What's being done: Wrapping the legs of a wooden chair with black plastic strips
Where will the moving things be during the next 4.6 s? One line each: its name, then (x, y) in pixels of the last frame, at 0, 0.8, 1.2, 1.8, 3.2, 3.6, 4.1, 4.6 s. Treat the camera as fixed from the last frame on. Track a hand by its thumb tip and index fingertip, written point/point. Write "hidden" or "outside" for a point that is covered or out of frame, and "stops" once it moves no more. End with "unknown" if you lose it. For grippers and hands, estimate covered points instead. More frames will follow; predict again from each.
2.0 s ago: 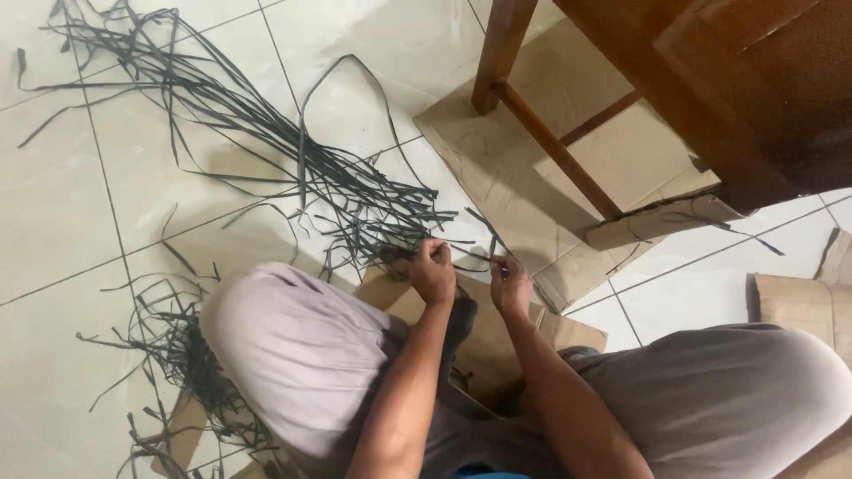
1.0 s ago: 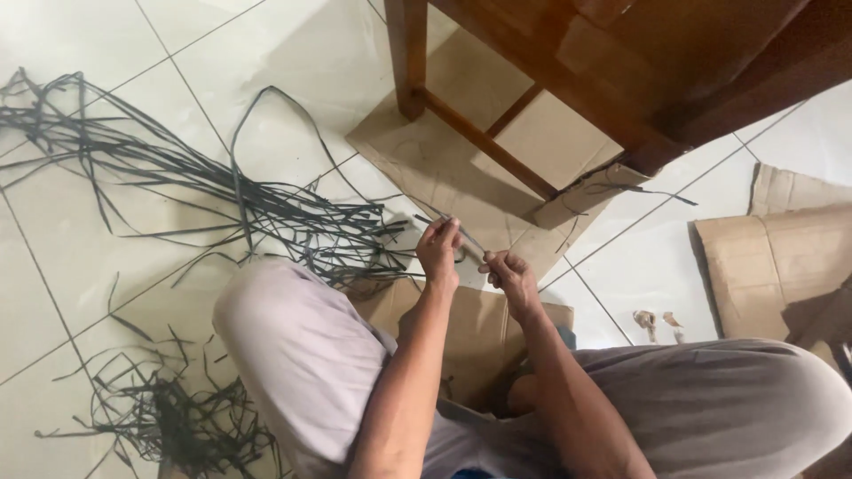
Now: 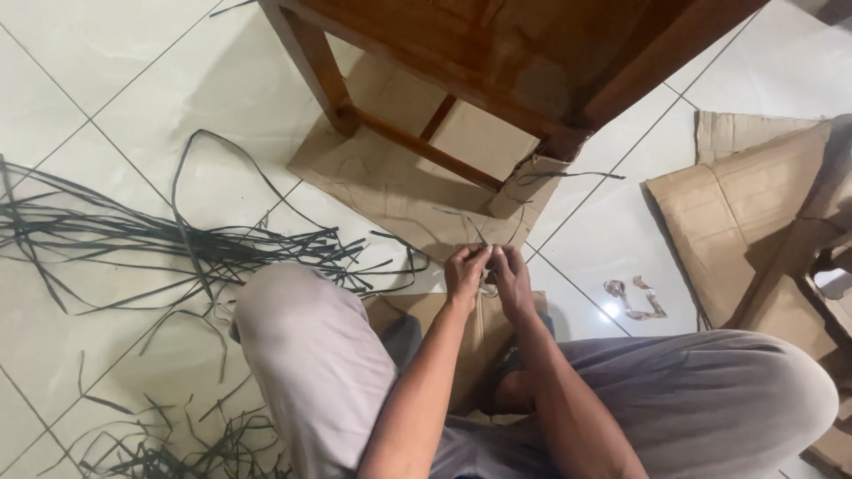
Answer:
short black plastic strip: (482, 242) (570, 209) (541, 233) (539, 239) (512, 240) (512, 240) (511, 233) (508, 232)
left hand: (491, 248)/(488, 248) (492, 211)/(486, 208) (487, 224)/(483, 209) (482, 236)/(487, 225) (508, 226)/(507, 233) (517, 231)/(510, 232) (508, 239)/(507, 231) (500, 241)/(503, 236)
right hand: (497, 246)/(492, 249) (579, 211)/(575, 220) (534, 189)/(531, 190) (522, 202)/(516, 205) (521, 237)/(515, 240) (509, 245)/(505, 247) (516, 228)/(516, 226) (510, 228)/(508, 230)

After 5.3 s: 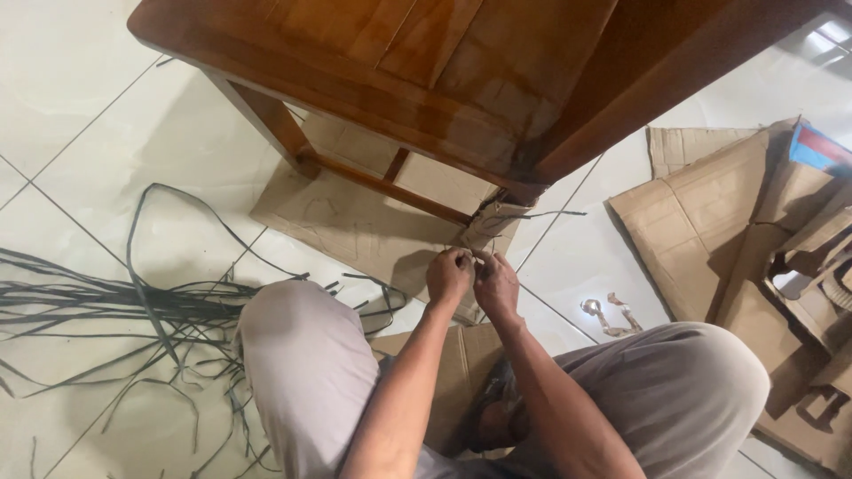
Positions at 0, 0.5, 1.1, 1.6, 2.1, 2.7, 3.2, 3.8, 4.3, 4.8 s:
right hand: (479, 266)/(473, 252) (475, 259)/(476, 261) (477, 261)/(476, 258) (477, 268)/(471, 265) (478, 264)/(480, 260) (495, 251)/(498, 254) (493, 240)/(497, 239) (490, 251)/(489, 245) (476, 255)/(477, 250) (480, 255)/(479, 255)

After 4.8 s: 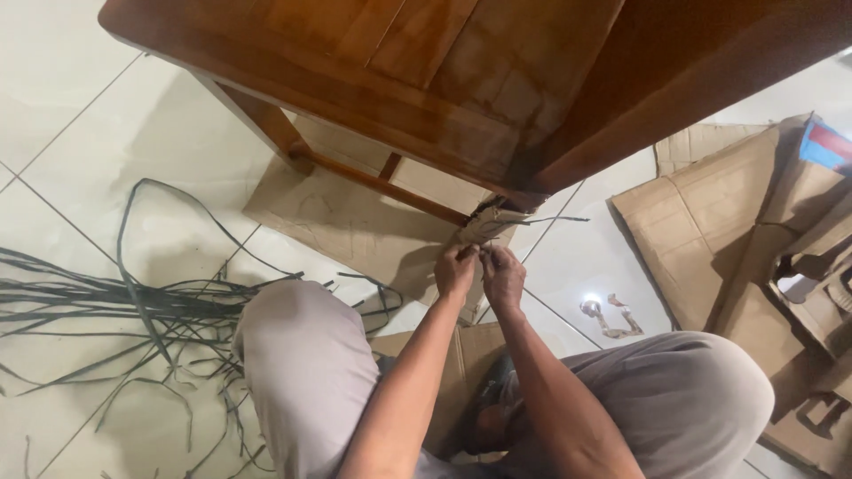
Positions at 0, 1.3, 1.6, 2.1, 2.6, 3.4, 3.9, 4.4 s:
left hand: (477, 247)/(473, 251) (477, 247)/(475, 254) (477, 245)/(474, 255) (475, 248)/(471, 247) (474, 248)/(475, 245) (473, 243)/(471, 244) (470, 242)/(474, 244) (461, 228)/(461, 230)
right hand: (481, 253)/(480, 253) (483, 249)/(483, 251) (478, 252)/(481, 249) (480, 249)/(482, 248) (481, 250)/(482, 248) (495, 242)/(504, 237) (502, 235)/(513, 240) (530, 214)/(537, 213)

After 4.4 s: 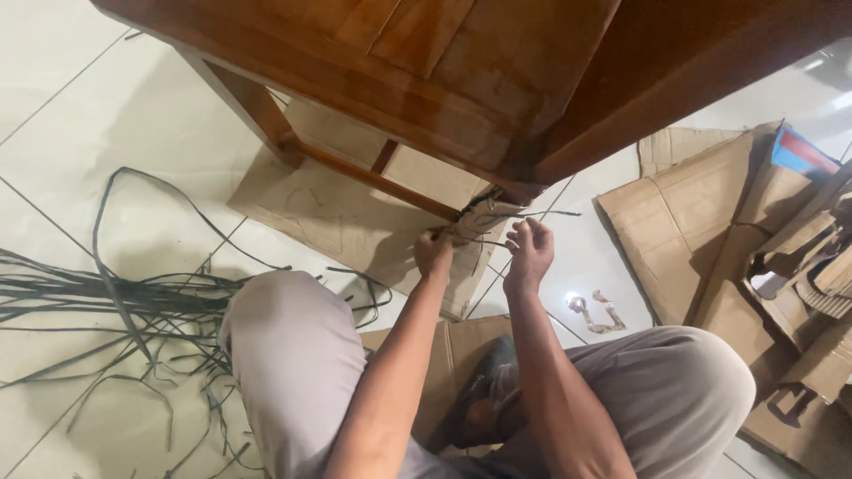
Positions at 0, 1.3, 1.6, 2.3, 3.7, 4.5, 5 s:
short black plastic strip: (477, 241) (578, 223) stops
wooden chair: (439, 67) (478, 20) (496, 18) (486, 47) (380, 62) stops
left hand: (453, 233)/(452, 234) (312, 93)/(266, 62) (325, 116)/(303, 60) (374, 190)/(314, 163) (580, 309)/(578, 301) (564, 345)/(567, 326) (565, 352)/(568, 341)
right hand: (522, 220)/(529, 219) (628, 98)/(641, 78) (656, 86)/(701, 51) (660, 76)/(666, 78) (680, 293)/(674, 280) (776, 353)/(781, 355) (809, 383)/(834, 382)

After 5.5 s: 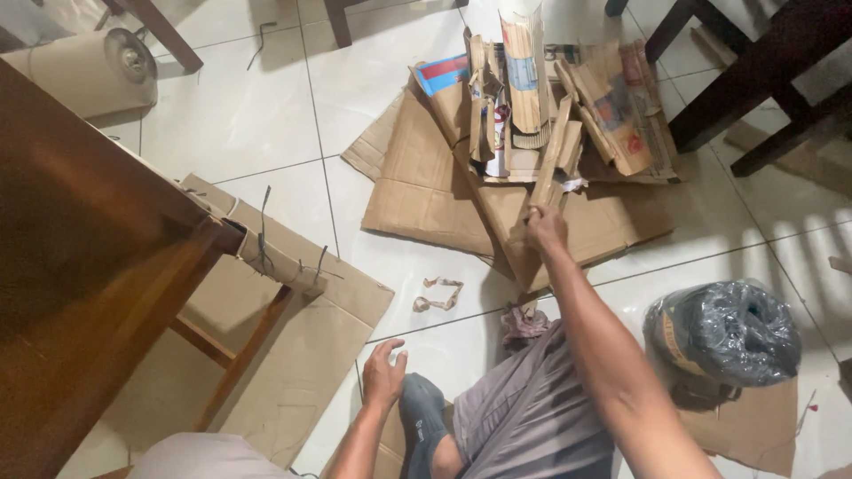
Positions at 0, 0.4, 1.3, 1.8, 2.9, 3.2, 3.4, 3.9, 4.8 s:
notched folded cardboard strip: (551, 162) (473, 240) (439, 289) (454, 269) (363, 324) (375, 326) (378, 338) (307, 366) (186, 393)
folded cardboard strip: (568, 157) (500, 218) (466, 256) (458, 276) (432, 247) stops
left hand: (403, 356)/(402, 343) (415, 343)/(409, 327) (422, 349)/(423, 340) (431, 353)/(430, 332) (396, 331)/(381, 322) (399, 337)/(390, 329) (397, 354)/(388, 340) (315, 395)/(293, 367) (204, 389)/(186, 379)
right hand: (535, 210)/(530, 208) (442, 302)/(436, 293) (434, 338)/(460, 307) (462, 308)/(471, 280) (399, 334)/(392, 320) (401, 315)/(403, 304) (397, 304)/(401, 291) (318, 339)/(335, 318) (209, 355)/(239, 350)

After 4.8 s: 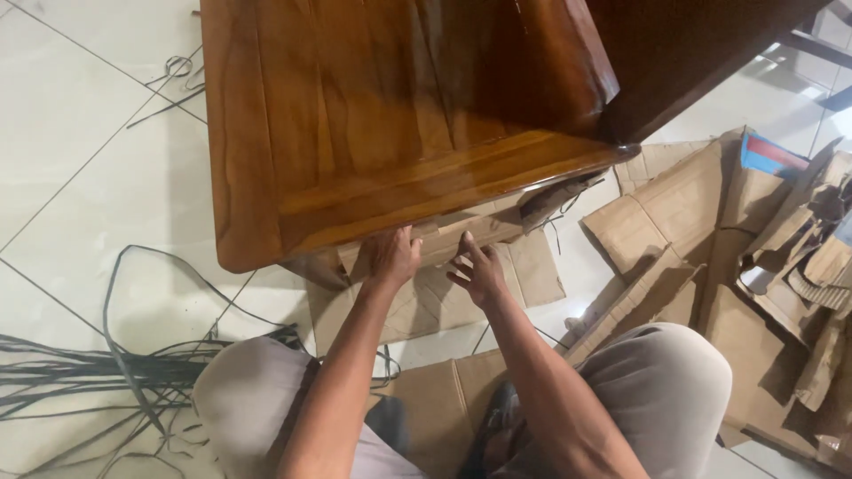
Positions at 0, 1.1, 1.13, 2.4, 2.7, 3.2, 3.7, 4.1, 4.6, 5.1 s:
left hand: (418, 247)/(413, 228) (408, 275)/(408, 238) (407, 274)/(406, 237) (403, 270)/(395, 243) (405, 269)/(410, 237) (408, 266)/(414, 246) (409, 262)/(408, 246) (410, 258)/(409, 237) (414, 255)/(413, 239) (411, 259)/(409, 251)
right hand: (468, 231)/(472, 244) (490, 234)/(487, 212) (491, 233)/(488, 215) (477, 241)/(477, 226) (483, 235)/(481, 221) (454, 252)/(450, 237) (448, 257)/(457, 248) (443, 262)/(449, 247) (438, 246)/(444, 240) (450, 255)/(450, 246)

